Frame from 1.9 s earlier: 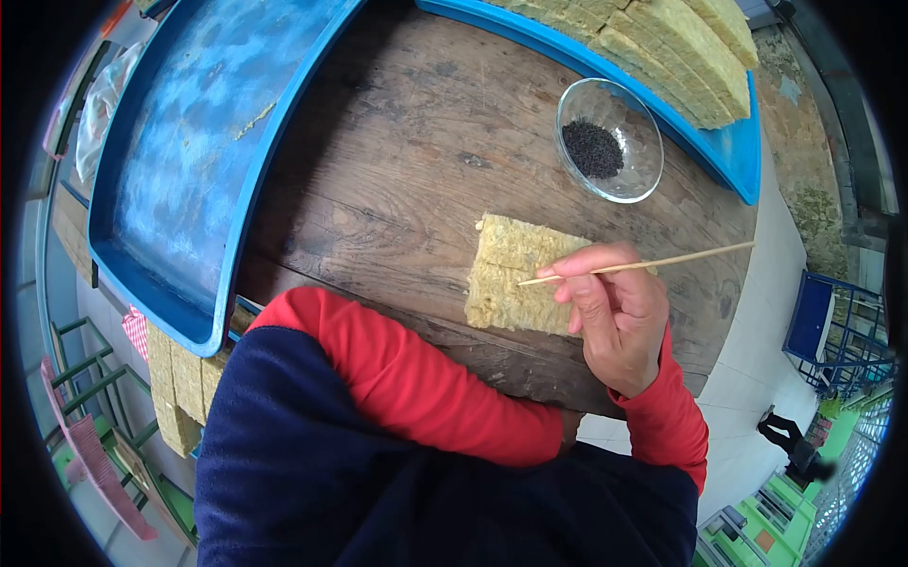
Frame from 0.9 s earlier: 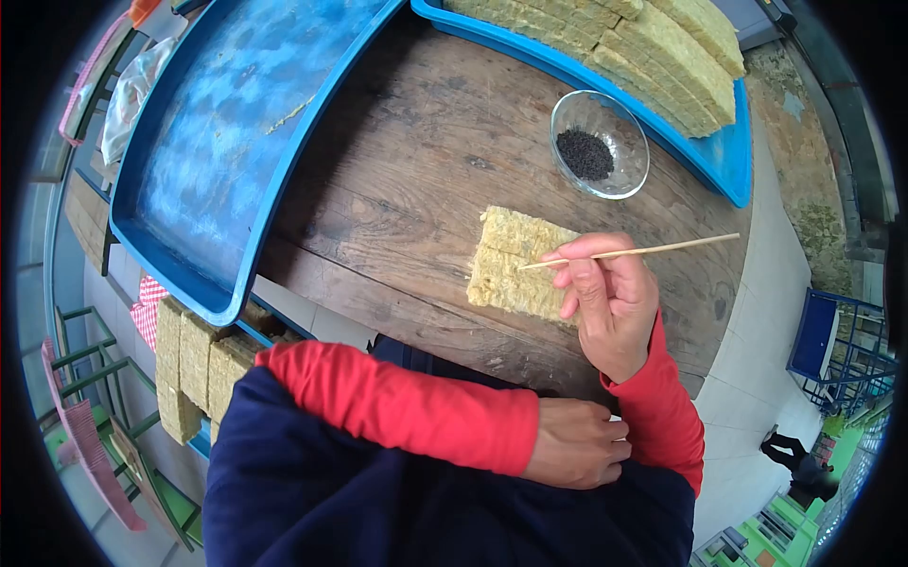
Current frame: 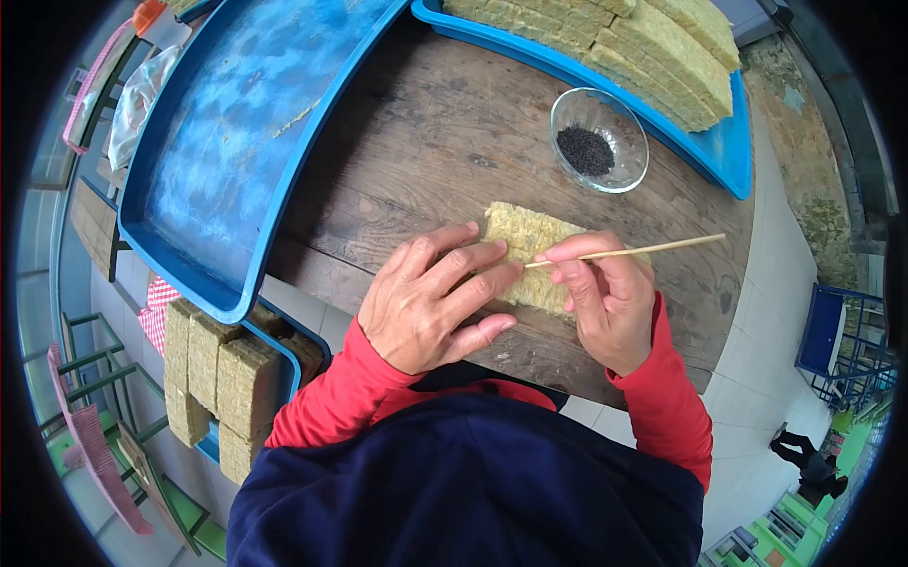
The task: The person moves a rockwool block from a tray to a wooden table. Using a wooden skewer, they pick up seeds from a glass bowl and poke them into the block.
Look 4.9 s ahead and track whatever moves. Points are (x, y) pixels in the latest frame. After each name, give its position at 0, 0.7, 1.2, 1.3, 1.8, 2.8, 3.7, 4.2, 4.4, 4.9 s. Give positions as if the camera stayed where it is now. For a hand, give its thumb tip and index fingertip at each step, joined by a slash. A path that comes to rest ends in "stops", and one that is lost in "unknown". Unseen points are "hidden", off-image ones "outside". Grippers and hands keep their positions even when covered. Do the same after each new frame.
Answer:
thin wooden skewer: (624, 252) (617, 259) (626, 258) (621, 261) (623, 252) (622, 256) (592, 112) (570, 106) (573, 111) (552, 251)
left hand: (502, 322)/(507, 269) (503, 320)/(503, 272) (500, 318)/(503, 273) (501, 318)/(504, 274) (503, 319)/(503, 273) (503, 318)/(503, 272) (504, 318)/(509, 270) (485, 298)/(494, 258) (472, 286)/(487, 248) (469, 280)/(485, 252)
right hand: (560, 255)/(551, 254) (556, 256)/(548, 253) (560, 256)/(552, 252) (558, 256)/(550, 254) (556, 257)/(551, 254) (559, 255)/(551, 253) (612, 138)/(613, 145) (590, 137)/(594, 143) (599, 138)/(605, 141) (540, 258)/(546, 248)

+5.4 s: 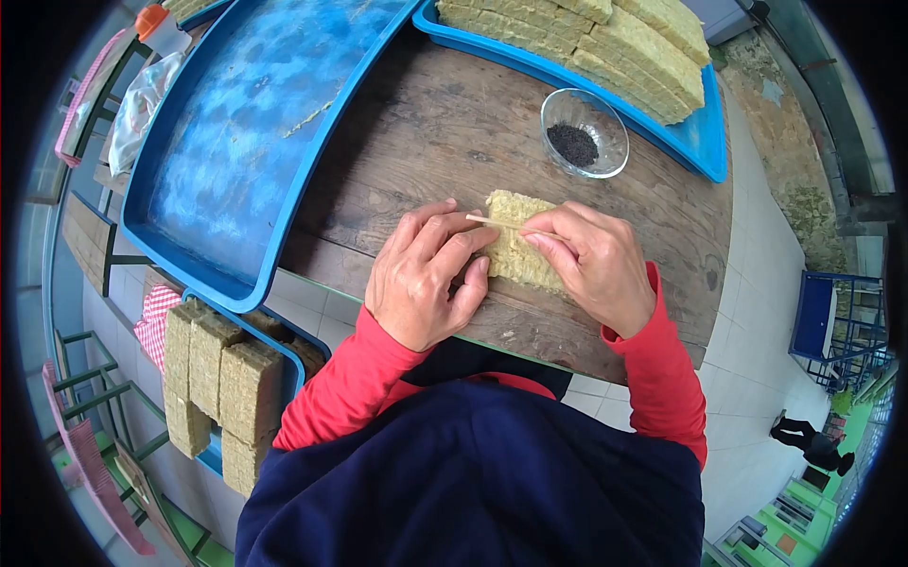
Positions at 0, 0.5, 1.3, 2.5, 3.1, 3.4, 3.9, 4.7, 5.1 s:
thin wooden skewer: (522, 228) (605, 121) (596, 182) (516, 159) (541, 154) (521, 163) (511, 163) (625, 149) (540, 237)
left hand: (477, 262)/(488, 234) (475, 270)/(488, 248) (486, 287)/(495, 259) (486, 286)/(493, 263) (486, 286)/(494, 263) (486, 286)/(494, 263) (484, 287)/(493, 262) (484, 286)/(494, 259) (476, 274)/(491, 244)
right hand: (533, 237)/(536, 230) (610, 146)/(611, 141) (608, 199)/(608, 197) (541, 150)/(543, 158) (560, 166)/(570, 166) (552, 156)/(555, 161) (535, 150)/(538, 157) (642, 163)/(646, 169) (541, 248)/(545, 239)

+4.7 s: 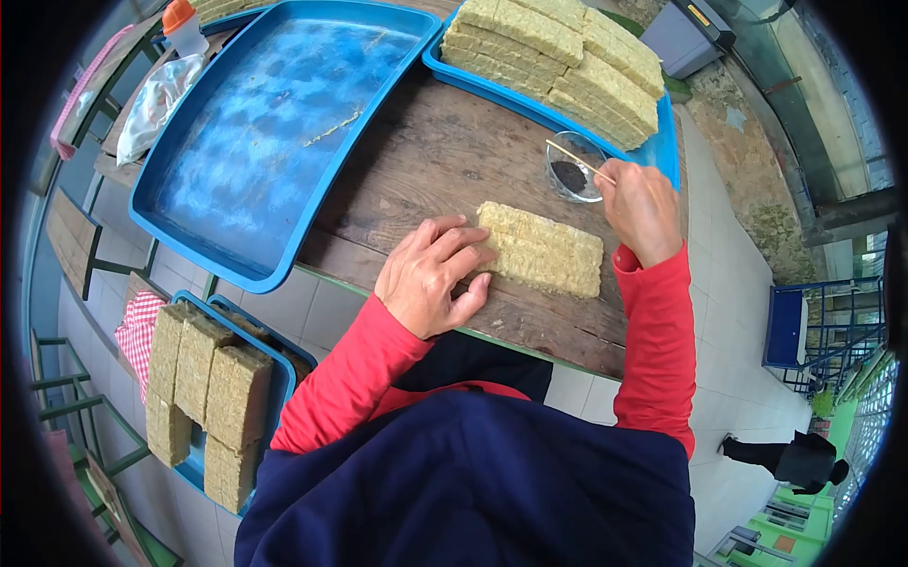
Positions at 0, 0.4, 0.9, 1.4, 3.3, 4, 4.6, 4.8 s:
thin wooden skewer: (590, 167) (525, 234) (497, 253) (514, 234) (610, 209) (593, 232) (583, 224) (581, 223)
left hand: (478, 277)/(487, 254) (471, 267)/(485, 240) stops
right hand: (604, 178)/(607, 183) (526, 242)/(528, 236) (505, 252)/(509, 246) (513, 239)/(519, 237) (608, 185)/(541, 206) (549, 226)/(533, 218) (536, 235)/(534, 227) (534, 232)/(531, 226)

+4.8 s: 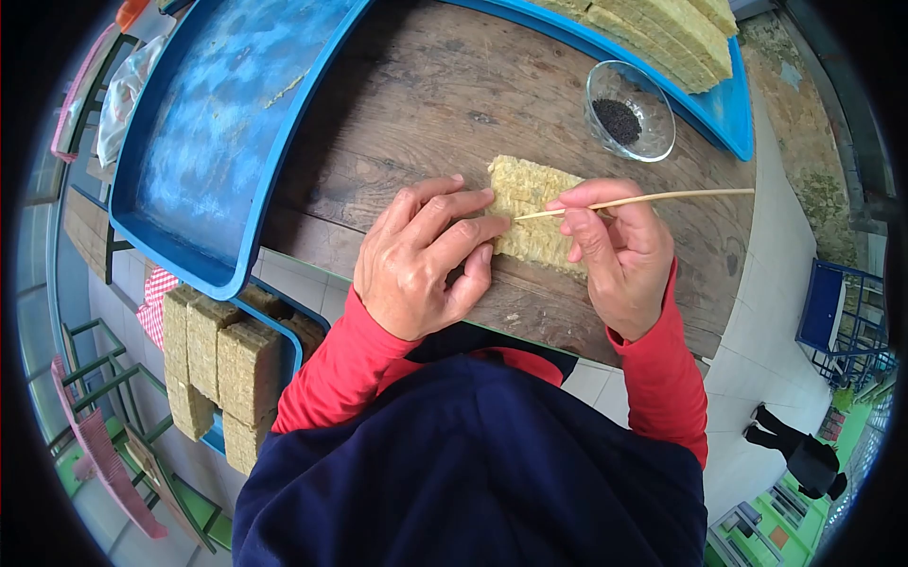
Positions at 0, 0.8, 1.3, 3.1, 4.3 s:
thin wooden skewer: (634, 200) (628, 189) (630, 195) (626, 189) (503, 198)
left hand: (476, 248)/(495, 223) (475, 248)/(494, 221) (457, 241)/(481, 222) stops
right hand: (565, 207)/(562, 198) (566, 204)/(561, 196) (563, 204)/(558, 197) (565, 203)/(558, 195) (519, 225)/(527, 217)

